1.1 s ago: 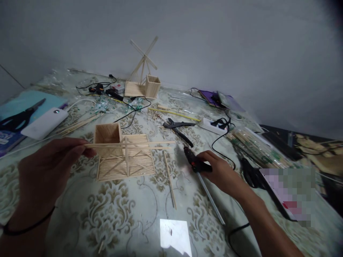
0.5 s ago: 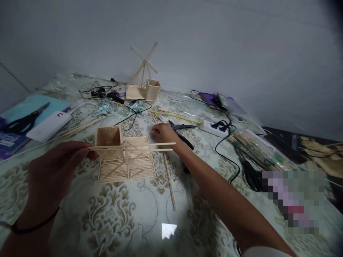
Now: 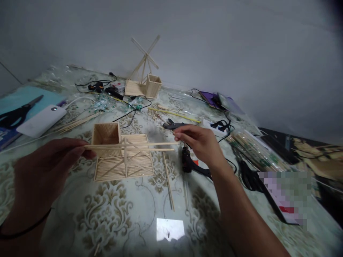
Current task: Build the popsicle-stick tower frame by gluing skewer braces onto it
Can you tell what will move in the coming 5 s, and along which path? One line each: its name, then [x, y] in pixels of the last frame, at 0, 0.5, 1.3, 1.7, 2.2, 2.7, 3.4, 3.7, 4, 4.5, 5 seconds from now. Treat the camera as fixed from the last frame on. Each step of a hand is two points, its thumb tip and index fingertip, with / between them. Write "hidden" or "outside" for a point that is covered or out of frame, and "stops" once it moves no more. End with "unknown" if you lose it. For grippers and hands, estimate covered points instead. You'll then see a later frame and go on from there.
tiny wooden skewer piece: [174, 133] [182, 150] [171, 150] [171, 151] [171, 151] [170, 152] [171, 152] [172, 153] [175, 152] [177, 152] [178, 153]
right hand: [174, 134]/[172, 135] [184, 148]/[183, 151] [173, 151]/[172, 153] [172, 151]/[171, 153] [174, 152]/[172, 153] [172, 154]/[171, 154] [170, 155]/[170, 155] [173, 155]/[172, 153] [174, 153]/[175, 154] [174, 154]/[178, 156] [179, 153]/[179, 157]

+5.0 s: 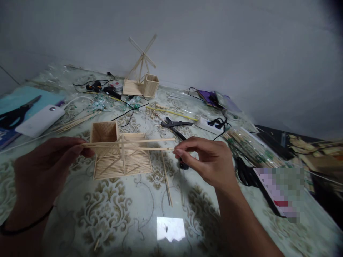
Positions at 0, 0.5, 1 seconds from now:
right hand: [175, 149]/[175, 153] [226, 134]/[220, 151] [216, 166]/[220, 182]

